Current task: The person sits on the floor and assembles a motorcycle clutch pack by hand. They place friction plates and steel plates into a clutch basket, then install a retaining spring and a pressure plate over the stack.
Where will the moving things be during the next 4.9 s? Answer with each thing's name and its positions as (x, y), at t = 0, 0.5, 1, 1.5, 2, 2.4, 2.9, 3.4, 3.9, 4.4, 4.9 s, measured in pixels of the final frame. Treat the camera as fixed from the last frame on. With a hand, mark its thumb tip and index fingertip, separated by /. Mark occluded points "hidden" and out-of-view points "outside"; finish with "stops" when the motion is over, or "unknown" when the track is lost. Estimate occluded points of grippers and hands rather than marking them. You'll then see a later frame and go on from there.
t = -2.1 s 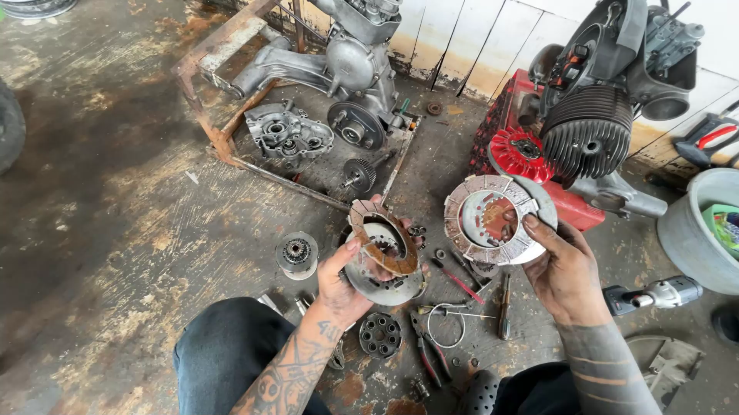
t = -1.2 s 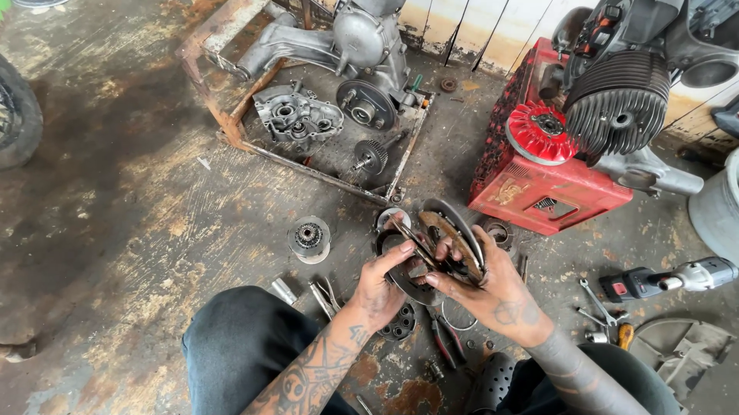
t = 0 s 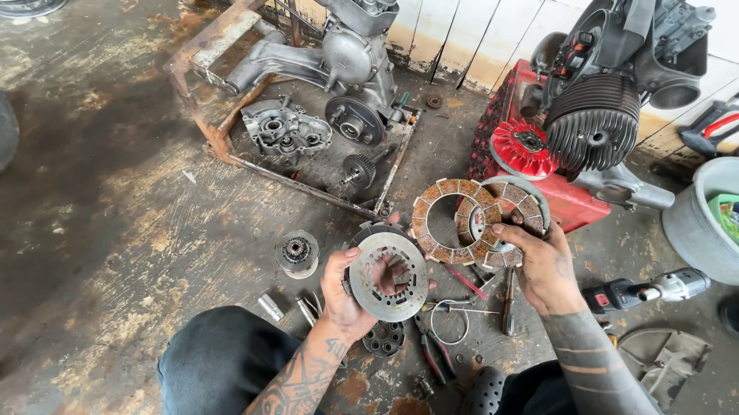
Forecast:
cork clutch friction plate: (455, 221) (454, 223) (467, 217) (478, 205) (481, 210) (495, 204) (485, 213) (474, 229) (464, 245) (457, 252) (447, 256)
steel clutch plate: (388, 277) (387, 282) (396, 279) (400, 273) (407, 268) (412, 263) (407, 258) (401, 255) (406, 264) (417, 275) (417, 277)
cork friction plate and steel plate pair: (503, 221) (499, 218) (514, 213) (545, 209) (548, 214) (562, 205) (547, 209) (538, 218) (524, 222) (510, 223) (496, 227)
left hand: (355, 254)/(395, 215) (358, 265)/(398, 219) (362, 270)/(391, 224) (368, 266)/(390, 223) (374, 269)/(392, 244) (379, 271)/(380, 213) (378, 266)/(373, 210) (372, 262)/(366, 206) (379, 275)/(368, 210) (395, 291)/(389, 227) (391, 291)/(386, 233)
right hand: (484, 228)/(505, 217) (505, 228)/(514, 214) (517, 224)/(528, 210) (530, 226)/(557, 232) (527, 229)/(549, 229) (548, 221)/(576, 203) (541, 224)/(563, 211) (531, 233)/(555, 231) (520, 244)/(549, 241) (508, 245)/(536, 242) (491, 245)/(518, 245)

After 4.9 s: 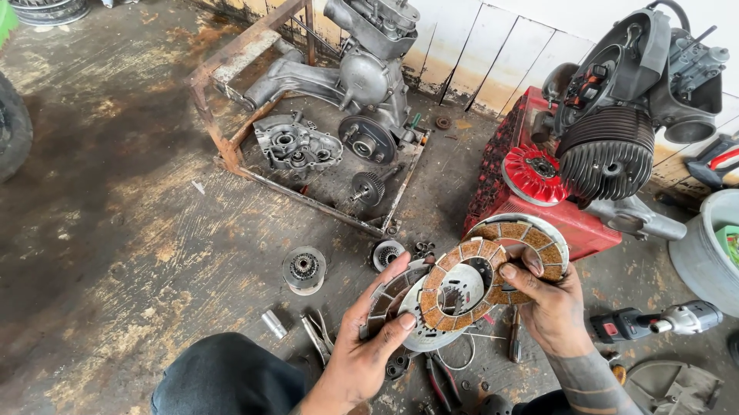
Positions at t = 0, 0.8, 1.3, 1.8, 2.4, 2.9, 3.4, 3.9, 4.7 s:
dark clutch friction plate: (406, 302) (400, 290) (359, 257) (346, 249) (344, 214) (344, 211) (350, 211) (389, 218) (391, 226)
cork clutch friction plate: (464, 285) (436, 293) (479, 253) (509, 241) (512, 244) (516, 243) (519, 242) (511, 243) (504, 244)
steel clutch plate: (441, 307) (430, 298) (472, 255) (503, 242) (504, 245) (507, 243) (510, 243) (503, 243) (496, 244)
cork friction plate and steel plate pair: (515, 257) (482, 273) (512, 257) (545, 250) (549, 250) (553, 248) (553, 248) (549, 250) (542, 249)
left hand: (414, 321)/(409, 260) (406, 309)/(401, 254) (318, 247)/(342, 245) (304, 241)/(325, 251) (327, 239)/(340, 227) (329, 240)/(344, 229) (332, 237)/(345, 228) (385, 253)/(389, 245) (380, 251)/(388, 239)
right hand: (510, 275)/(538, 277) (475, 286)/(495, 285) (513, 264)/(510, 238) (545, 255)/(543, 241) (548, 256)/(548, 239) (551, 254)/(552, 238) (552, 254)/(552, 237) (551, 254)/(550, 238) (545, 253)/(549, 241)

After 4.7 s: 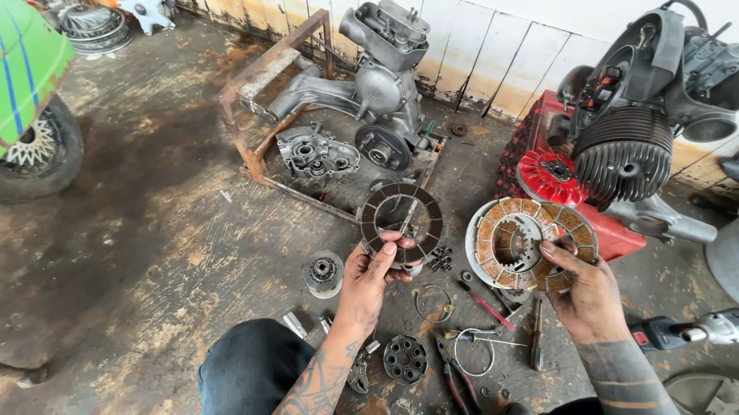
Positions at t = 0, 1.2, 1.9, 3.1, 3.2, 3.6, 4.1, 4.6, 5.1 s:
dark clutch friction plate: (401, 224) (405, 229) (408, 237) (427, 244) (430, 246) (420, 246) (420, 255) (414, 252) (389, 240)
cork clutch friction plate: (515, 243) (516, 243) (519, 244) (519, 246) (522, 245) (508, 253) (479, 269) (464, 265) (437, 246)
steel clutch plate: (507, 243) (508, 243) (509, 244) (510, 246) (512, 246) (499, 254) (469, 270) (458, 268) (429, 250)
cork friction plate and steel plate pair: (554, 248) (557, 248) (558, 247) (558, 248) (561, 248) (548, 250) (518, 262) (516, 258) (562, 230)
left hand: (390, 247)/(398, 236) (411, 268)/(403, 262) (416, 278)/(393, 272) (423, 286)/(409, 286) (421, 279)/(417, 283) (430, 287)/(412, 283) (423, 292)/(419, 271) (430, 286)/(405, 283) (409, 265)/(389, 270)
right hand: (556, 251)/(561, 239) (557, 251)/(562, 239) (558, 251)/(561, 240) (556, 253)/(557, 236) (559, 252)/(560, 234) (547, 257)/(551, 243) (513, 270)/(533, 270) (520, 261)/(521, 247) (600, 235)/(589, 223)

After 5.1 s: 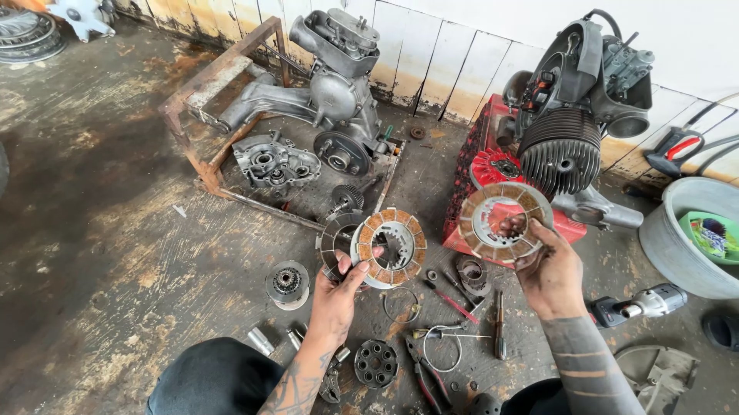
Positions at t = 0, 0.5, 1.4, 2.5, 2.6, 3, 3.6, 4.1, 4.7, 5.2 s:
dark clutch friction plate: (344, 244) (345, 246) (349, 252) (355, 253) (355, 252) (357, 251) (367, 252) stops
cork clutch friction plate: (391, 247) (384, 245) (385, 251) (390, 253) (390, 252) (392, 252) (407, 252) (405, 251) stops
steel clutch plate: (385, 251) (380, 248) (382, 254) (386, 257) (386, 256) (389, 256) (401, 257) stops
cork friction plate and steel plate pair: (506, 224) (471, 235) (499, 202) (506, 204) (507, 203) (503, 208) (495, 205) (493, 206) (483, 217) (470, 250)
left hand: (365, 268)/(346, 274) (363, 263)/(347, 273) (367, 268)/(352, 277) (374, 270)/(370, 261) (374, 271)/(354, 280) stops
right hand: (538, 226)/(529, 216) (501, 227)/(490, 227) (501, 232)/(509, 211) (505, 236)/(518, 213) (505, 235)/(519, 213) (516, 233)/(518, 214) (515, 239)/(511, 217) (512, 243)/(511, 221) (508, 255)/(505, 225) (507, 273)/(490, 255)

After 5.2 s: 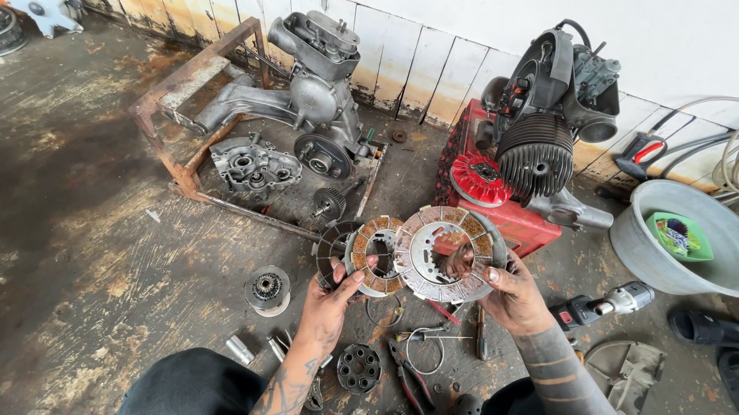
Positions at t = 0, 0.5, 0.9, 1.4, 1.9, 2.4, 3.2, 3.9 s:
dark clutch friction plate: (344, 254) (344, 254) (349, 256) (353, 258) (352, 259) (354, 261) (356, 262) (407, 304)
cork clutch friction plate: (382, 254) (383, 254) (389, 256) (395, 262) (395, 265) (393, 268) (391, 269) (423, 316)
steel clutch plate: (378, 258) (379, 259) (383, 262) (389, 268) (388, 271) (388, 274) (387, 273) (421, 320)
cork friction plate and steel plate pair: (449, 254) (448, 266) (443, 274) (438, 270) (454, 267) (449, 279) (483, 253) (560, 339)
left hand: (359, 279)/(338, 285) (360, 280)/(338, 283) (365, 283)/(343, 286) (369, 289)/(348, 292) (367, 291)/(344, 294) (367, 293)/(343, 295) (382, 282)/(355, 283) (418, 324)/(414, 305)
right hand: (485, 276)/(469, 257) (488, 278)/(467, 267) (484, 277)/(461, 270) (476, 272)/(459, 260) (477, 255)/(477, 264) (477, 283)/(471, 251) (504, 249)/(500, 240) (573, 334)/(567, 321)

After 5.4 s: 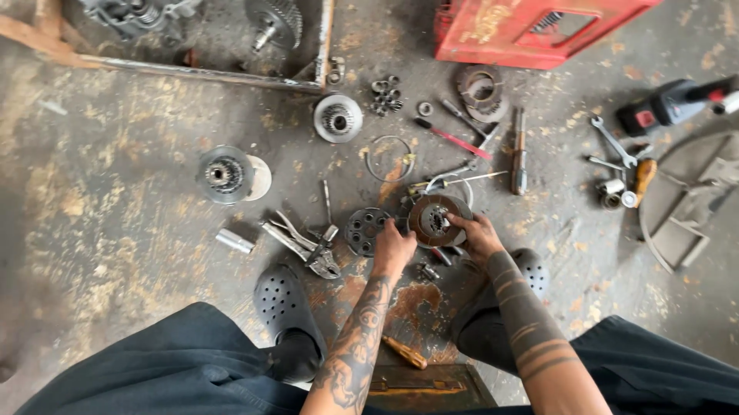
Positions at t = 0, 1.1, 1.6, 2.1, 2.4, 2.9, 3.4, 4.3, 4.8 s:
cork friction plate and steel plate pair: (439, 220) (283, 16) stops
left hand: (420, 236)/(403, 226) outside unknown
right hand: (449, 214)/(453, 216) outside unknown

